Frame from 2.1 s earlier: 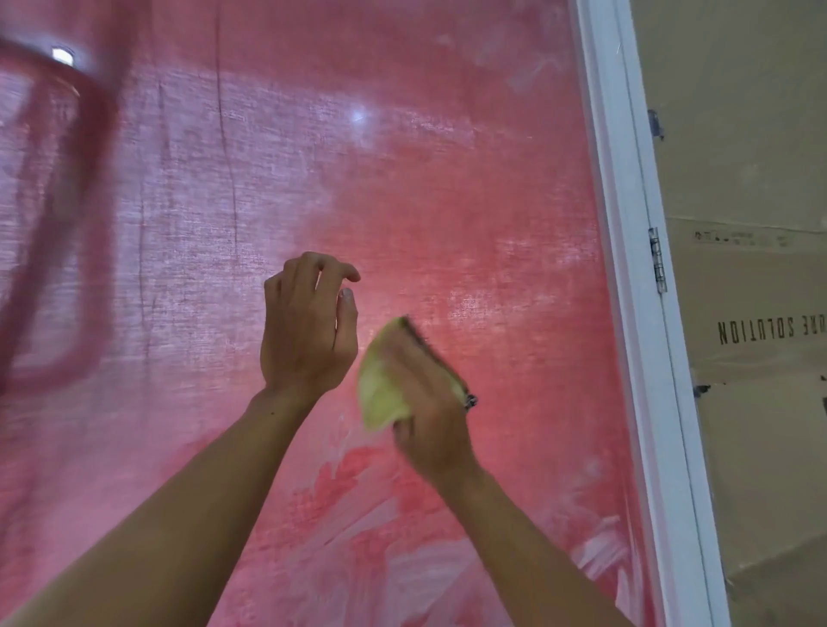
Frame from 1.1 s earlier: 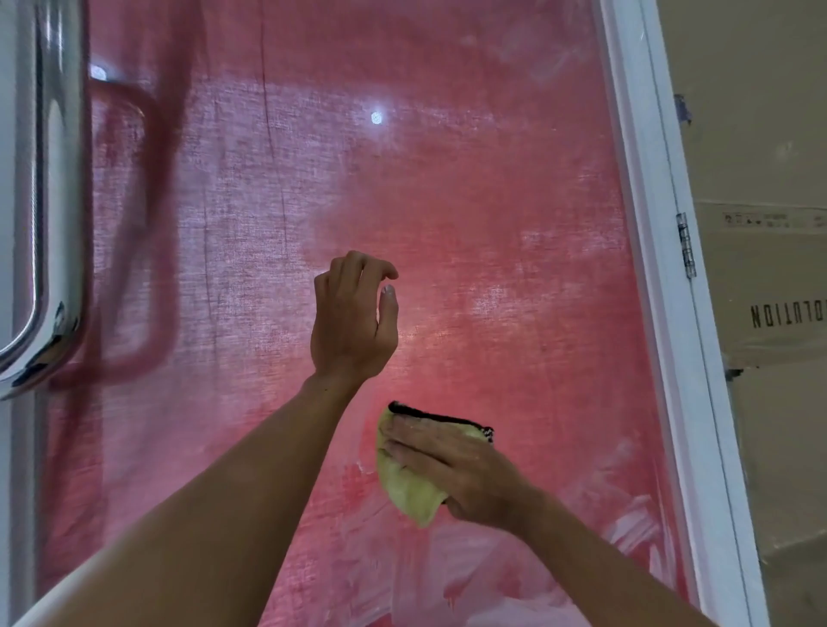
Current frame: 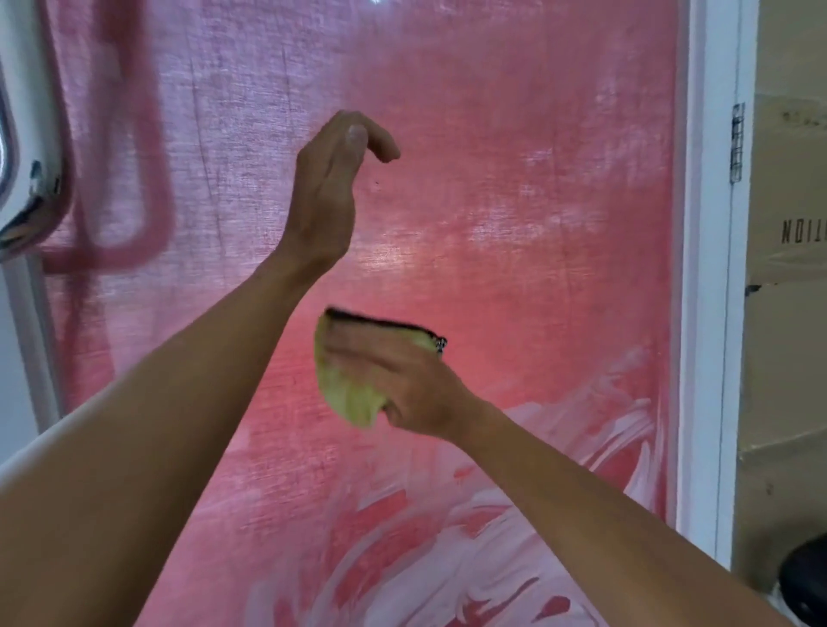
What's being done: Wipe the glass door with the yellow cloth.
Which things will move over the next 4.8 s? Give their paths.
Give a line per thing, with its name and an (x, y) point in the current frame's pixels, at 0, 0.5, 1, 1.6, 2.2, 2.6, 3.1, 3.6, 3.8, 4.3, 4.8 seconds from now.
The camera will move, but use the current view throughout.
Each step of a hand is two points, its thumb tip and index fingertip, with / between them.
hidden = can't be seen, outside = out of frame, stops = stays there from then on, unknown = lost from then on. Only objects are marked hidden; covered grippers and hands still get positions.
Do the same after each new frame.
yellow and dark gray double-sided cloth: (366, 362) (384, 220) (371, 258) (269, 444) (429, 524) (448, 486) (467, 526) (323, 447) (171, 337) (225, 295) (256, 299)
left hand: (353, 130)/(387, 154) (210, 148)/(263, 202) (146, 158)/(210, 207) (199, 199)/(238, 194) (399, 397)/(423, 416) (392, 444)/(400, 449) (412, 434)/(444, 460) (276, 419)/(335, 406) (188, 320)/(201, 297) (265, 285)/(245, 233) (300, 297)/(276, 226)
right hand: (374, 361)/(337, 341) (394, 251)/(379, 184) (386, 287)/(360, 220) (284, 447)/(230, 442) (417, 524)/(403, 479) (488, 463)/(467, 450) (521, 477)/(475, 494) (525, 435)/(501, 428) (513, 341)/(516, 293) (529, 323)/(520, 268) (668, 321)/(695, 262)

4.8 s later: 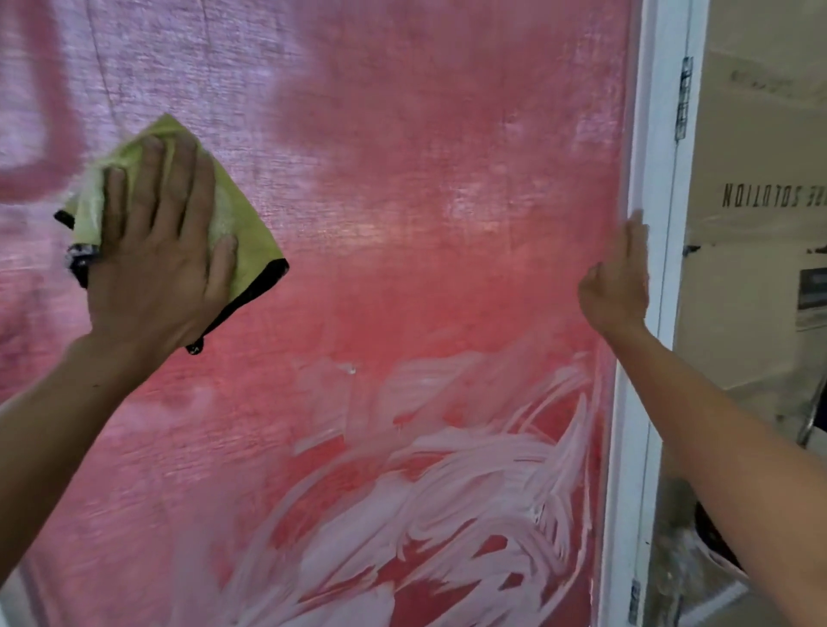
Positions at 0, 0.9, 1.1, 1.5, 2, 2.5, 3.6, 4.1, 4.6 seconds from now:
yellow and dark gray double-sided cloth: (171, 230) (410, 361) (385, 352) (355, 378) (414, 395) (504, 379) (525, 319) (537, 321) (577, 258)
left hand: (223, 232)/(192, 151) (433, 372)/(448, 324) (413, 355)/(423, 302) (386, 380)/(382, 326) (441, 402)/(445, 354) (525, 388)/(540, 345) (548, 297)/(558, 252) (578, 322)/(546, 278) (613, 274)/(607, 219)
right hand: (607, 275)/(634, 216) (640, 332)/(656, 283) (640, 332)/(656, 282) (642, 335)/(657, 282) (639, 334)/(655, 282) (640, 337)/(654, 281) (642, 334)/(651, 281) stops

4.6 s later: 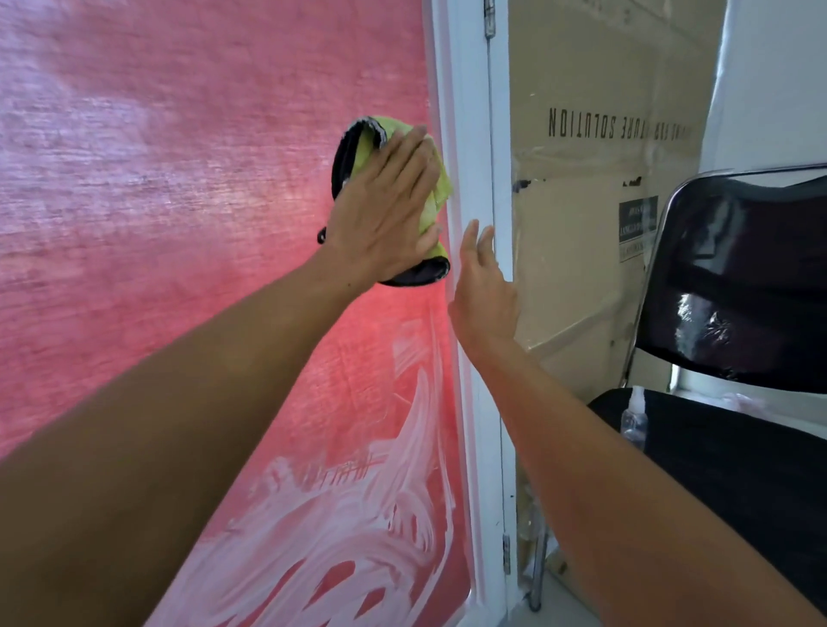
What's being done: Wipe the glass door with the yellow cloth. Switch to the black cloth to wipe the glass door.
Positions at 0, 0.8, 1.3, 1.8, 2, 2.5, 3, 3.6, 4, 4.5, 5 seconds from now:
yellow and dark gray double-sided cloth: (390, 200) (411, 474) (414, 439) (410, 580) (443, 618) (405, 569) outside outside outside outside outside
left hand: (434, 218)/(419, 145) (434, 480)/(456, 430) (445, 449)/(465, 394) (432, 550)/(424, 559) (465, 563)/(449, 581) (379, 493)/(412, 517) (346, 606)/(463, 603) outside/(361, 607) outside outside (316, 609)/outside
right hand: (481, 289)/(479, 223) (484, 290)/(483, 220) (482, 290)/(481, 219) (484, 293)/(480, 221) (487, 307)/(485, 246) (447, 496)/(424, 484) (456, 568)/(445, 579) outside outside/(467, 614) outside/(444, 567) outside

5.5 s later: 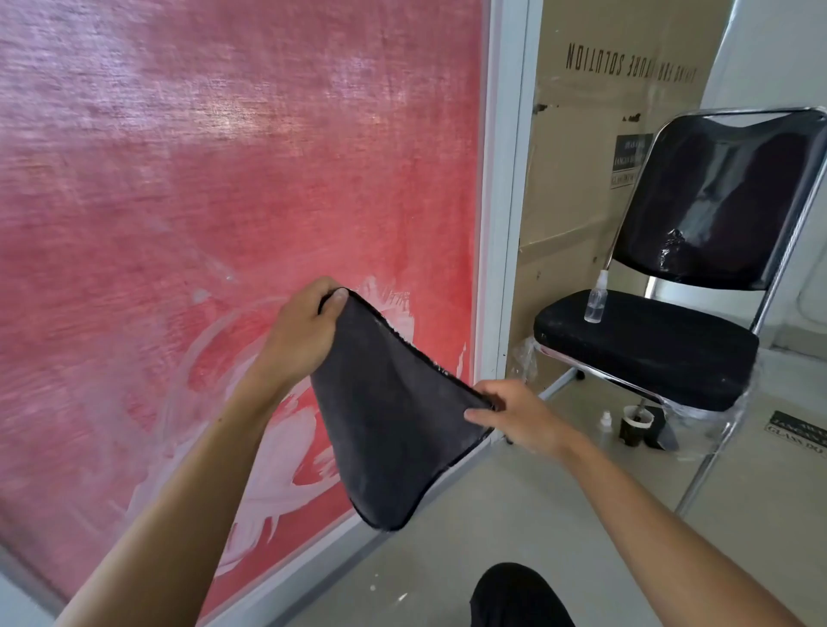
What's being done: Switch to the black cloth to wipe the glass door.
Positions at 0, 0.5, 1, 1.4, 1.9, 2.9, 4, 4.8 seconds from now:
yellow and dark gray double-sided cloth: (390, 411) (402, 373) (475, 436) (432, 370) (443, 373) (437, 349) (430, 273) (414, 169)
left hand: (340, 289)/(345, 310) (292, 277)/(313, 286) (429, 314)/(435, 306) (432, 358)/(413, 318) (390, 322)/(408, 316) (413, 313)/(418, 321) (421, 257)/(416, 248) (293, 132)/(296, 128)
right hand: (464, 414)/(468, 418) (478, 356)/(466, 347) (423, 332)/(410, 299) (437, 302)/(449, 303) (447, 269)/(442, 281) (468, 296)/(459, 296) (428, 273)/(461, 247) (395, 155)/(413, 125)

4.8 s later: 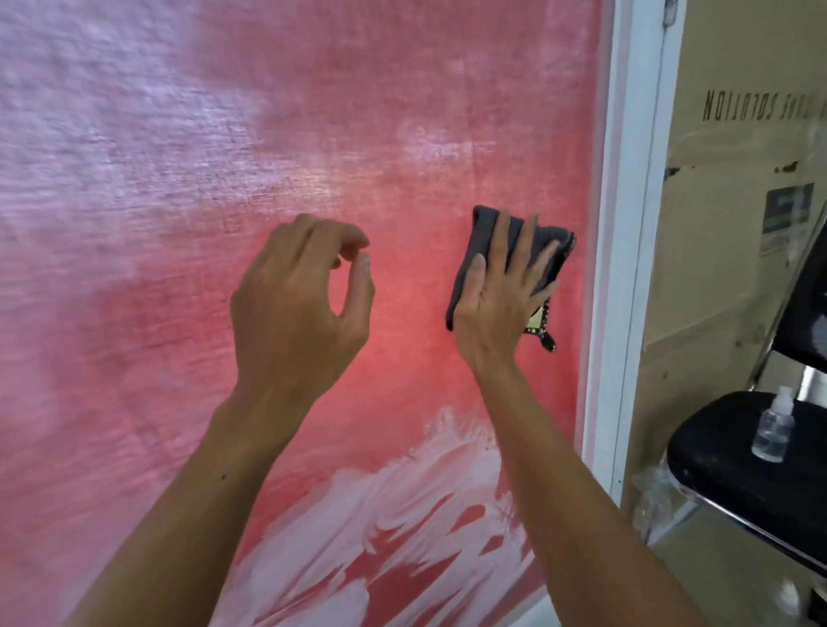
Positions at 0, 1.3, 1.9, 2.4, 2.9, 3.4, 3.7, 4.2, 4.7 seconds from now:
yellow and dark gray double-sided cloth: (508, 269) (406, 294) (358, 364) (252, 422) (260, 445) (240, 479) (148, 555) (167, 537) (130, 622)
left hand: (347, 253)/(353, 245) outside unknown
right hand: (482, 253)/(507, 213) (372, 276)/(411, 235) (319, 348)/(365, 305) (207, 430)/(230, 367) (193, 471)/(231, 407) (243, 484)/(221, 441) (146, 568)/(136, 522) (178, 547)/(156, 501) outside/(99, 622)

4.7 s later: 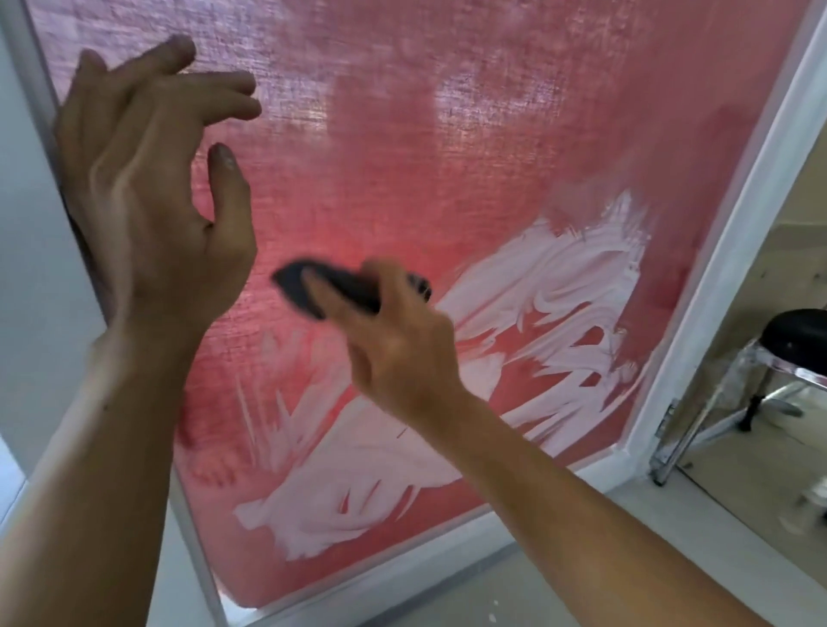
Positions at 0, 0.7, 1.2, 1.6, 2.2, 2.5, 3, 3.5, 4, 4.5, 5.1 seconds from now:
yellow and dark gray double-sided cloth: (342, 290) (318, 477) (313, 501) (296, 492) (485, 260) (330, 422) (377, 339) (385, 470) (596, 297) (648, 302) (632, 227)
left hand: (214, 151)/(242, 111) (216, 152)/(255, 111) (216, 152)/(258, 117) (211, 133)/(229, 85) (282, 183)/(335, 160) (223, 132)/(262, 75) (203, 130)/(231, 102) (211, 137)/(262, 99) (359, 192)/(394, 162) (471, 234)/(490, 197) (469, 236)/(486, 200)
right hand: (352, 313)/(320, 276) (291, 487)/(262, 490) (284, 522)/(257, 516) (270, 507)/(244, 498) (499, 260)/(502, 210) (318, 434)/(305, 418) (389, 350)/(359, 316) (367, 426)/(338, 408) (617, 283)/(613, 264) (663, 286)/(678, 260) (638, 231)/(647, 201)

